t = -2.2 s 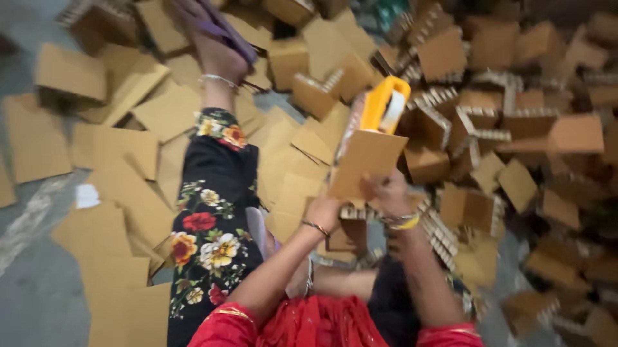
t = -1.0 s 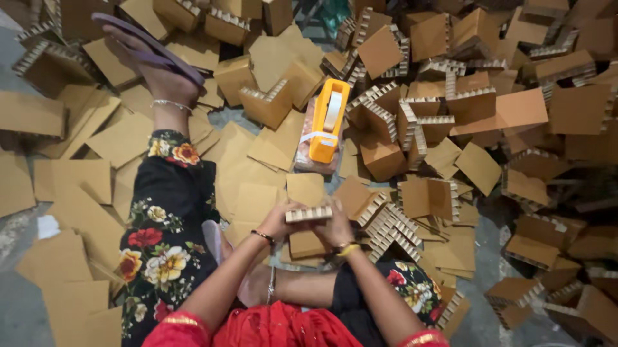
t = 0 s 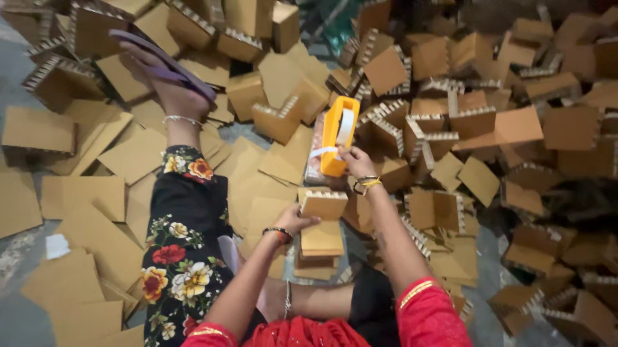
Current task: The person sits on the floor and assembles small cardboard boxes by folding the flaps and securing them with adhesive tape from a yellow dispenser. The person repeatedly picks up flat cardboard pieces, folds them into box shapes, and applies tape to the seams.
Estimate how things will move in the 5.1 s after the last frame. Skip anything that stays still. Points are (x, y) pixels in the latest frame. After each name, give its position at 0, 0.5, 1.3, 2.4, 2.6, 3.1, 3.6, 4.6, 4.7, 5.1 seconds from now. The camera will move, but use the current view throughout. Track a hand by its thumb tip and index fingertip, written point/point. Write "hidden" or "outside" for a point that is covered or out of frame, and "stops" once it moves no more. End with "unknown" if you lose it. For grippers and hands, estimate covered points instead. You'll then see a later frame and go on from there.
L-shaped honeycomb cardboard corner: (323, 206) (332, 200) (343, 202) (336, 201) (323, 208) (334, 206) (333, 202) stops
left hand: (319, 220)/(317, 211) (328, 214)/(327, 204) (332, 212)/(334, 197) (322, 221)/(312, 195) (307, 212)/(309, 196) (325, 204)/(333, 196) (321, 205)/(329, 189) (319, 193)/(325, 187) stops
right hand: (344, 150)/(342, 153) (339, 199)/(338, 208) (344, 184)/(343, 186) (345, 209)/(352, 197) (353, 205)/(361, 188) (351, 155)/(346, 164) (366, 161)/(359, 164) (350, 144)/(348, 153) (345, 146)/(343, 154) (358, 169)/(354, 175)

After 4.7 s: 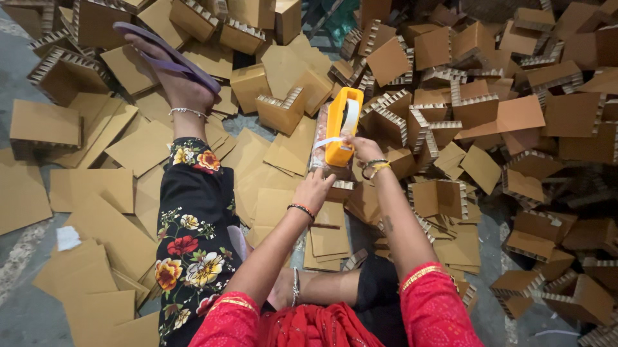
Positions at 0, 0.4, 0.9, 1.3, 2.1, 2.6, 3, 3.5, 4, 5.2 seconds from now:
L-shaped honeycomb cardboard corner: (338, 189) (340, 191) (338, 191) (338, 185) (327, 218) (331, 195) (335, 193) (335, 184) (333, 183) (279, 149)
left hand: (323, 185)/(330, 179) (325, 185)/(332, 178) (326, 180)/(332, 173) (325, 183)/(333, 173) (315, 228)/(324, 220) (313, 204)/(324, 181) (316, 198)/(327, 178) (323, 185)/(324, 170) (318, 187)/(323, 168) (264, 159)/(259, 138)
right hand: (350, 138)/(347, 146) (363, 160)/(358, 167) (336, 192)/(337, 203) (330, 195)/(353, 177) (343, 200)/(346, 194) (328, 198)/(334, 185) (345, 144)/(346, 159) (336, 185)/(338, 198) (336, 167)/(335, 167) (357, 199)/(352, 195)

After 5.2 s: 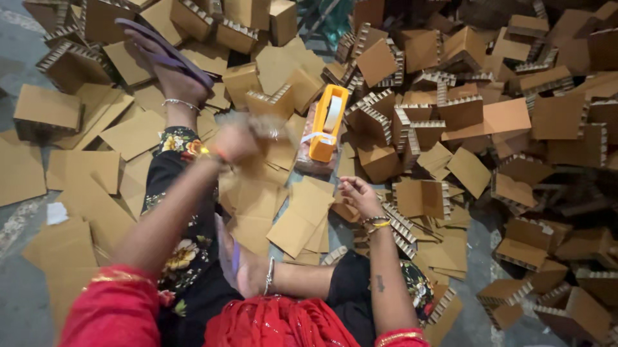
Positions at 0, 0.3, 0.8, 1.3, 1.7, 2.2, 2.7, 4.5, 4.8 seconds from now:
L-shaped honeycomb cardboard corner: (421, 198) (421, 198) (421, 204) (327, 210) (333, 207) (312, 231) (309, 231) hidden (292, 198)
flat square cardboard sheet: hidden hidden hidden hidden hidden (293, 235) (312, 200) hidden hidden
left hand: (255, 144)/(250, 124) (219, 94)/(202, 80) (278, 234)/(279, 223) (285, 224)/(280, 215) (291, 228)/(287, 230) (293, 223)/(295, 226) (295, 212)/(301, 197) (233, 167)/(229, 157) (274, 184)/(283, 184)
right hand: (347, 184)/(342, 181) (347, 187)/(344, 182) (441, 207)/(453, 204) (340, 206)/(346, 192) (350, 204)/(352, 190) (327, 223)/(320, 210) (323, 223)/(317, 210) (267, 190)/(265, 167) (303, 200)/(306, 174)

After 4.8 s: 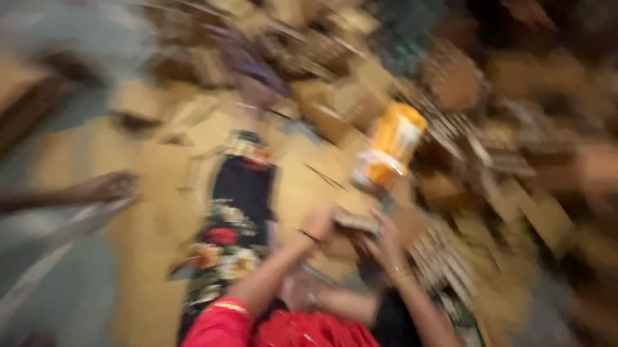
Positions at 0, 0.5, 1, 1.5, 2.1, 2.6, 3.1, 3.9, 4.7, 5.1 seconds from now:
L-shaped honeycomb cardboard corner: (352, 231) (372, 238) (365, 245) (371, 248) (376, 244) (378, 246) (383, 224) (393, 206) (395, 209) (388, 234)
flat square cardboard sheet: (568, 256) (568, 256) (557, 270) (397, 244) (375, 250) hidden hidden hidden hidden hidden
left hand: (340, 213)/(348, 216) (363, 228)/(377, 218) (355, 233)/(373, 224) (363, 235)/(376, 223) (361, 251)/(376, 226) (367, 256)/(376, 236) (377, 228)/(380, 212) (384, 209)/(392, 195) (380, 202)/(396, 196) (380, 236)/(388, 232)
right hand: (362, 236)/(372, 212) (426, 227)/(433, 215) (569, 287)/(564, 285) (410, 252)/(425, 226) (378, 250)/(385, 240) (369, 262)/(373, 249) (380, 231)/(391, 220) (407, 212)/(402, 224) (400, 195)/(403, 195) (400, 227)/(399, 218)

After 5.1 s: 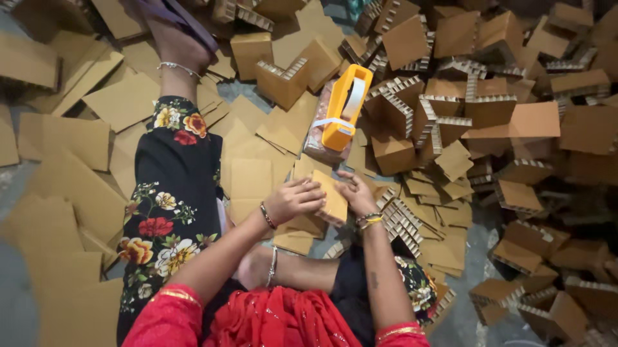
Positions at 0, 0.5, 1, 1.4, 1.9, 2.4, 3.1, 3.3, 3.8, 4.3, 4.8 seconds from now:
L-shaped honeycomb cardboard corner: (326, 198) (317, 169) (324, 186) (323, 188) (324, 181) (328, 186) (325, 190) (321, 176) (323, 170) (325, 166) (329, 161)
left hand: (314, 205)/(323, 200) (308, 184)/(288, 168) (320, 192)/(319, 178) (312, 194)/(319, 181) (311, 187)/(320, 169) (313, 188)/(321, 175) (320, 189)/(335, 172) (309, 180)/(320, 160) (305, 168)/(319, 153) (309, 164)/(322, 144) (311, 165)/(325, 147)
right hand: (339, 186)/(339, 176) (322, 184)/(343, 165) (322, 190)/(329, 185) (349, 126)/(348, 136) (322, 191)/(336, 204) (335, 162)/(338, 160) (321, 188)/(327, 176) (326, 185)/(331, 173) (351, 130)/(348, 140) (319, 181)/(336, 183) (336, 150)/(335, 151)

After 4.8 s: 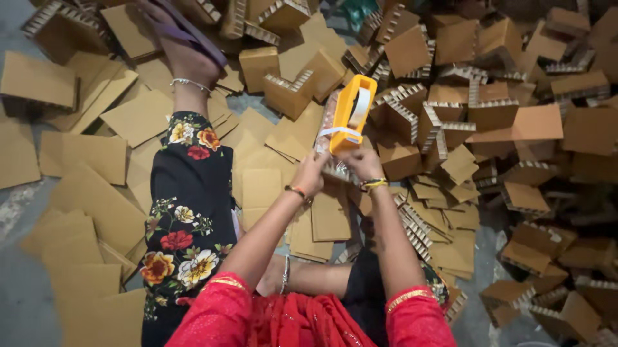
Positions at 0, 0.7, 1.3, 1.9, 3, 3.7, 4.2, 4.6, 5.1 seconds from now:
L-shaped honeycomb cardboard corner: (336, 170) (338, 219) hidden hidden hidden hidden hidden hidden hidden
L-shaped honeycomb cardboard corner: (383, 206) (383, 206) (383, 206) (371, 194) (309, 219) (320, 222) (318, 222) (321, 223) (316, 223)
flat square cardboard sheet: hidden hidden (326, 207) (309, 210) (311, 193) hidden hidden hidden hidden
flat square cardboard sheet: hidden hidden hidden hidden hidden hidden hidden (459, 224) (487, 198)
left hand: (319, 174)/(331, 156) (318, 222)/(332, 211) (260, 158)/(261, 142) (312, 190)/(306, 170) (316, 190)/(312, 198) (298, 213)/(306, 206) (300, 207)/(307, 204) (303, 208)/(311, 203) (300, 208)/(314, 193)
right hand: (341, 158)/(340, 159) (352, 183)/(350, 178) (433, 199)/(439, 188) (380, 193)/(396, 177) (322, 210)/(317, 189) (460, 177)/(462, 181) (553, 219)/(553, 216) (460, 215)/(472, 214) (478, 213)/(486, 217)

